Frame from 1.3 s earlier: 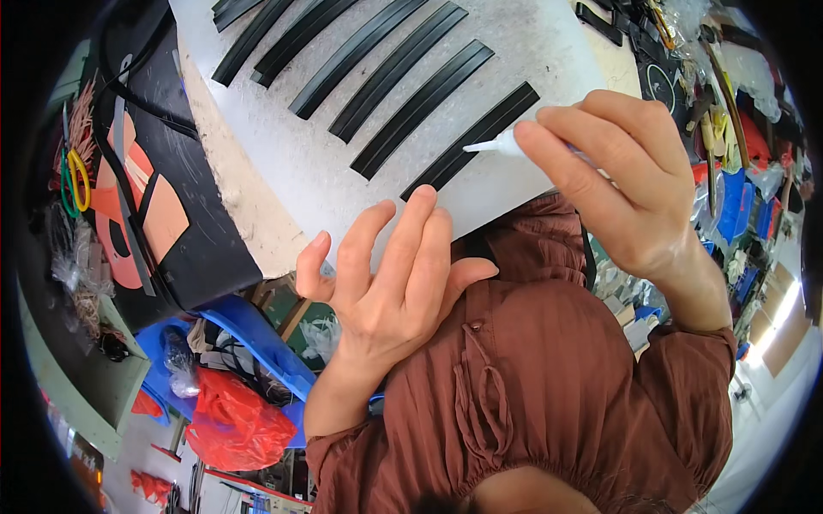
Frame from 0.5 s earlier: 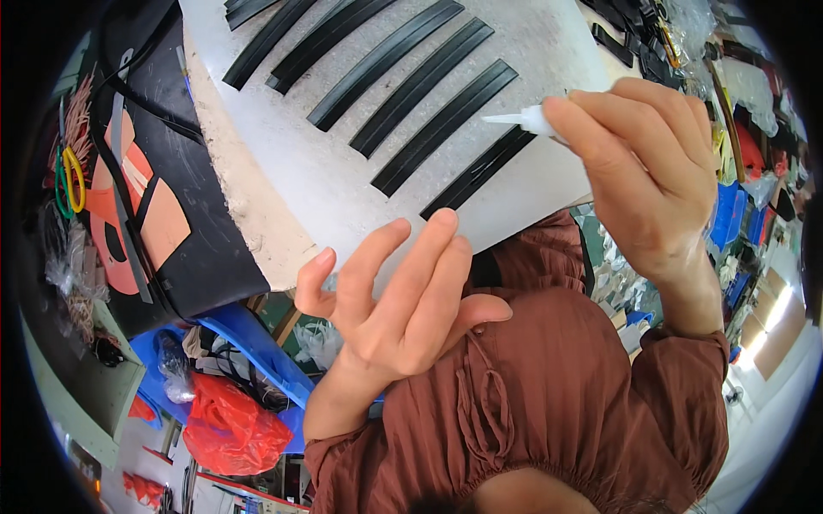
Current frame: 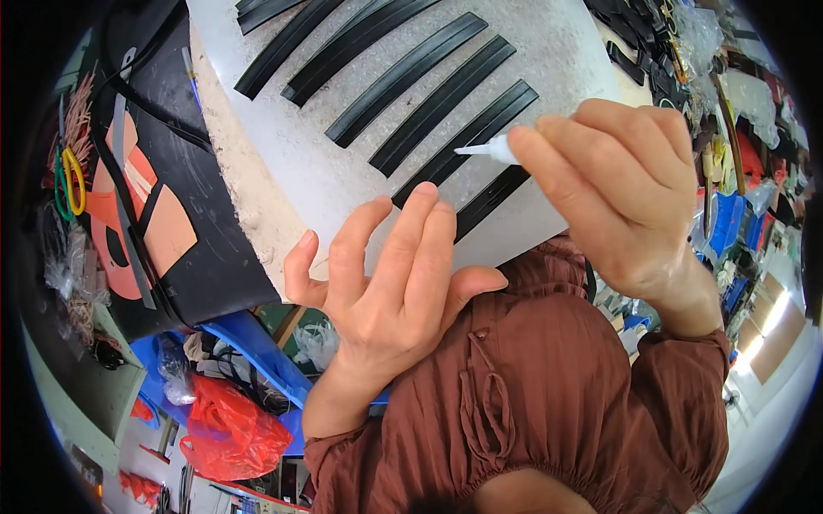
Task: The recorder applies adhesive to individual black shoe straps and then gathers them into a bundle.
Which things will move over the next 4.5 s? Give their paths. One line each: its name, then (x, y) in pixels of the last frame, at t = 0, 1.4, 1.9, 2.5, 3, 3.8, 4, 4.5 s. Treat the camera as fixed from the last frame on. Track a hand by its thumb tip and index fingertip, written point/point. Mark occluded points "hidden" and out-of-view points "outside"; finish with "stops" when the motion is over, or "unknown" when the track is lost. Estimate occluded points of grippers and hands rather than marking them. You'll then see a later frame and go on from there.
small white glue bottle: (511, 149) (470, 59) (531, 14) hidden hidden hidden hidden hidden
black shoe strap: (490, 198) (490, 198) (490, 198) (511, 180) (502, 178) (507, 203) stops
left hand: (503, 266)/(431, 208) (459, 202)/(366, 137) (456, 197)/(368, 139) (443, 246)/(436, 222) (450, 235)/(443, 209) (476, 235)/(496, 214) (474, 237)/(496, 212) (471, 243)/(493, 210)
right hand: (568, 188)/(531, 132) (532, 98)/(484, 49) (550, 37)/outside (578, 68)/(572, 31) (555, 152)/(554, 133) (543, 207)/(536, 187) (551, 215)/(539, 193) (551, 221)/(523, 191)

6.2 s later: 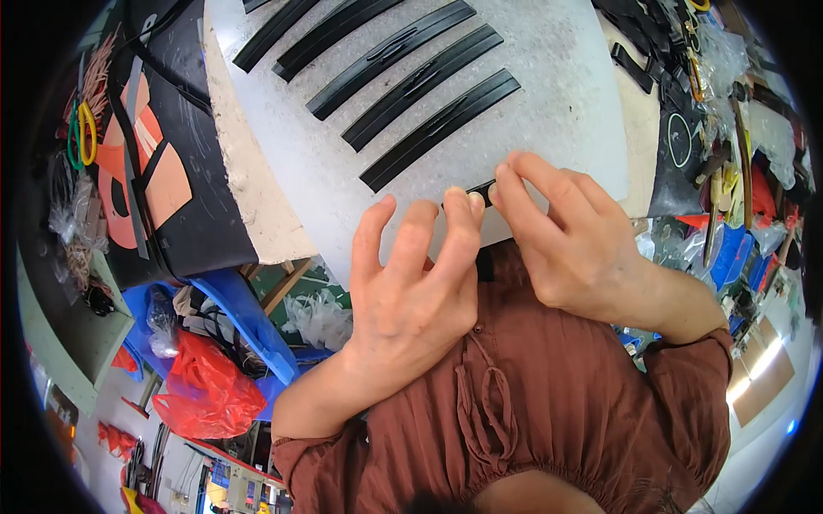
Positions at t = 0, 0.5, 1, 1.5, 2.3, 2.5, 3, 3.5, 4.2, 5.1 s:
black shoe strap: (484, 194) (528, 138) hidden hidden hidden hidden hidden hidden hidden hidden
black shoe strap: (438, 127) (438, 117) (441, 135) (457, 154) (470, 155) (471, 155) (469, 158) (469, 158) (472, 163) hidden
black shoe strap: (420, 84) (420, 84) (420, 84) (420, 84) (420, 84) (420, 84) (420, 84) (420, 84) (420, 84) (433, 102)
left hand: (452, 242)/(461, 201) (375, 179)/(363, 161) (382, 182)/(367, 165) (424, 181)/(436, 159) (430, 197)/(450, 154) (432, 200)/(448, 153) (438, 198)/(445, 154) (436, 200)/(444, 165) (433, 210)/(442, 170) (374, 146)/(364, 123)
right hand: (526, 230)/(504, 190) (575, 162)/(565, 137) (517, 106)/(499, 92) (501, 162)/(494, 134) (525, 195)/(491, 137) (522, 198)/(489, 140) (519, 201)/(489, 135) (510, 201)/(490, 137) (510, 201)/(495, 145) (513, 79)/(491, 56)

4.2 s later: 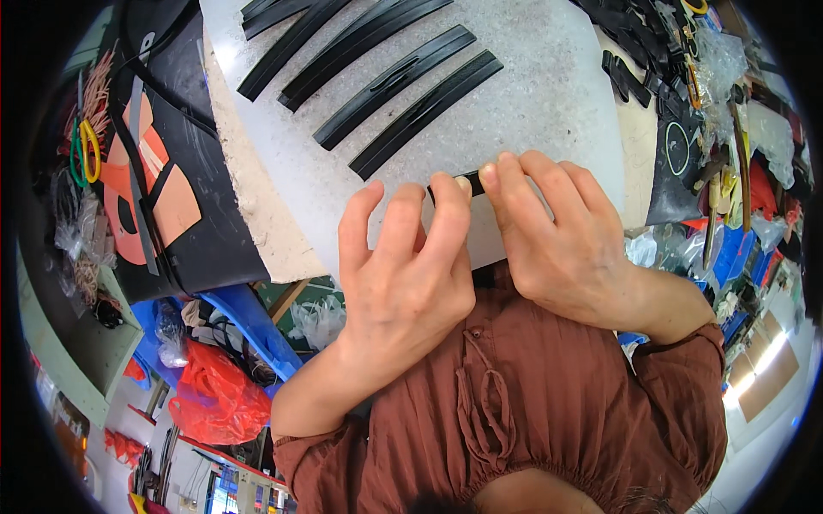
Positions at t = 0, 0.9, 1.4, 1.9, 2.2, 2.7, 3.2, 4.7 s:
black shoe strap: (426, 111) (435, 125) (452, 175) (458, 171) (457, 171) (453, 171) (456, 170) hidden
left hand: (438, 231)/(446, 194) (380, 171)/(370, 150) (394, 203)/(391, 193) (414, 217)/(440, 175) (415, 216)/(439, 176) (424, 220)/(433, 175) (420, 230)/(429, 183) (348, 137)/(336, 109)
right hand: (511, 220)/(496, 168) (513, 102)/(492, 82) (523, 157)/(508, 142) (514, 198)/(471, 162) (509, 200)/(462, 164) (504, 211)/(470, 163) (522, 211)/(459, 165) (501, 62)/(459, 34)

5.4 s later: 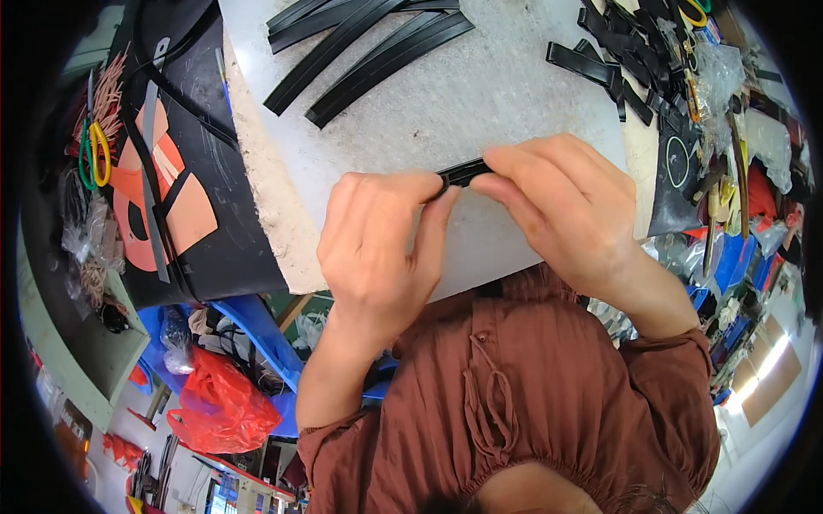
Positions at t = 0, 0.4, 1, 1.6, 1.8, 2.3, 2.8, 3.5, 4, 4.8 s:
black shoe strap: (462, 173) (459, 174) (458, 173) (454, 175) (454, 176) (454, 176) (453, 178) (578, 66) hidden hidden
black shoe strap: hidden hidden hidden hidden hidden hidden hidden outside (369, 95) (389, 145)
black shoe strap: hidden hidden hidden hidden hidden hidden hidden (362, 4) (378, 82) (409, 96)
left hand: (429, 198)/(436, 178) (415, 219)/(440, 177) (422, 222)/(439, 175) (424, 228)/(437, 181) (422, 230)/(439, 186) (419, 226)/(434, 187) (426, 227)/(435, 184) (287, 47)/(284, 22) (341, 204)/(337, 166) (318, 164)/(329, 140)
right hand: (502, 195)/(498, 171) (514, 204)/(480, 164) (507, 213)/(472, 163) (502, 221)/(471, 166) (499, 219)/(468, 167) (498, 219)/(469, 167) (501, 218)/(474, 170) (603, 105)/(591, 60) (477, 79)/(439, 47) (478, 146)/(433, 121)

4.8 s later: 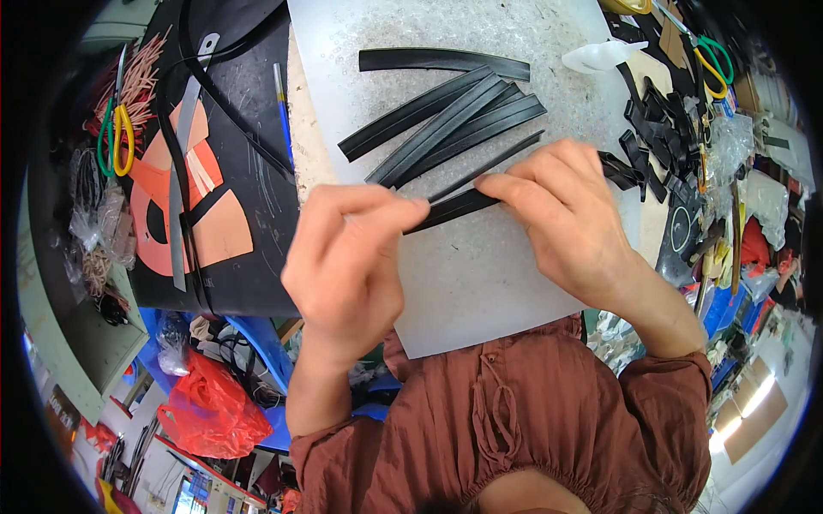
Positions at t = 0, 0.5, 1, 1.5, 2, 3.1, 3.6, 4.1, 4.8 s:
small white glue bottle: (597, 57) (597, 57) (597, 57) (597, 57) (597, 57) (597, 57) (597, 57) (625, 86) (660, 132)
black shoe strap: (453, 209) (484, 256) (476, 251) (511, 287) (518, 279) (492, 301) (505, 271) (511, 272) (507, 260)
black shoe strap: (482, 171) hidden hidden hidden hidden hidden (517, 218) hidden hidden
black shoe strap: (440, 127) (440, 127) (437, 126) (480, 224) (488, 221) stops
black shoe strap: (411, 112) (411, 112) (411, 112) (411, 112) (411, 112) (398, 90) stops
black shoe strap: hidden hidden hidden (423, 115) (486, 187) (457, 154) stops
left hand: (383, 216)/(406, 201) (406, 173)/(391, 149) (394, 160)/(401, 142) (410, 211)/(418, 197) (398, 227)/(419, 206) (368, 149)/(385, 127) (438, 315)/(453, 288) (421, 253)/(417, 204) (488, 380)/(466, 307)
right hand: (522, 216)/(492, 191) (533, 277)/(508, 249) (507, 280)/(490, 253) (546, 277)/(538, 252) (566, 161)/(546, 128) (535, 307)/(512, 289) (580, 206)/(562, 183) (657, 79)/(710, 36) (656, 108)/(656, 78)

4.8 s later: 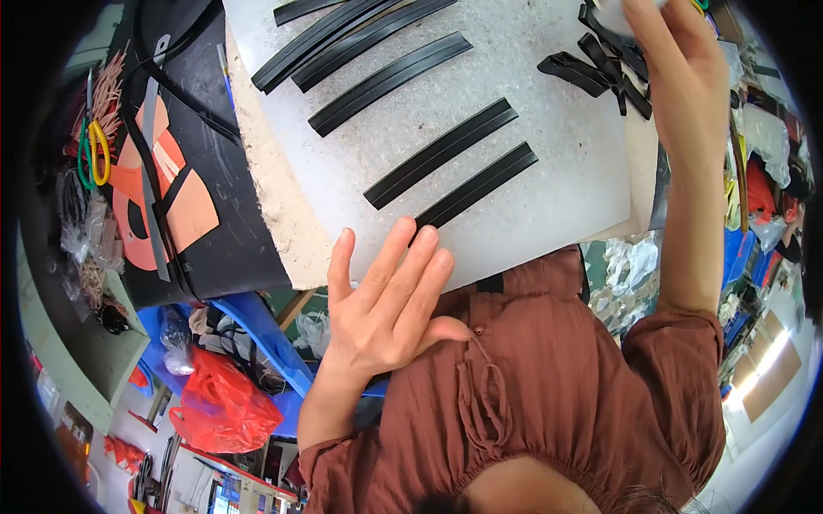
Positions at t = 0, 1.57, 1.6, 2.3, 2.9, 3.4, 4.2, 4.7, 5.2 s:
small white glue bottle: (615, 14) (638, 136) (640, 135) (645, 154) (537, 188) (529, 181) (506, 129) (601, 30) hidden
black shoe strap: (304, 8) (470, 85) (496, 113) (371, 56) stops
left hand: (472, 333)/(437, 250) (355, 104)/(367, 71) (376, 155)/(390, 128) (383, 218)/(389, 177) (483, 308)/(440, 250) (471, 286)/(432, 238) (457, 259)/(403, 198) (440, 255)/(402, 208) (415, 235)/(407, 217)
right hand: outside (605, 157)/(623, 122) (614, 155)/(629, 120) (615, 174)/(636, 132) (580, 207)/(557, 170) (566, 224)/(544, 172) (552, 169)/(518, 122) (589, 45)/(574, 25) (572, 125)/(555, 108)

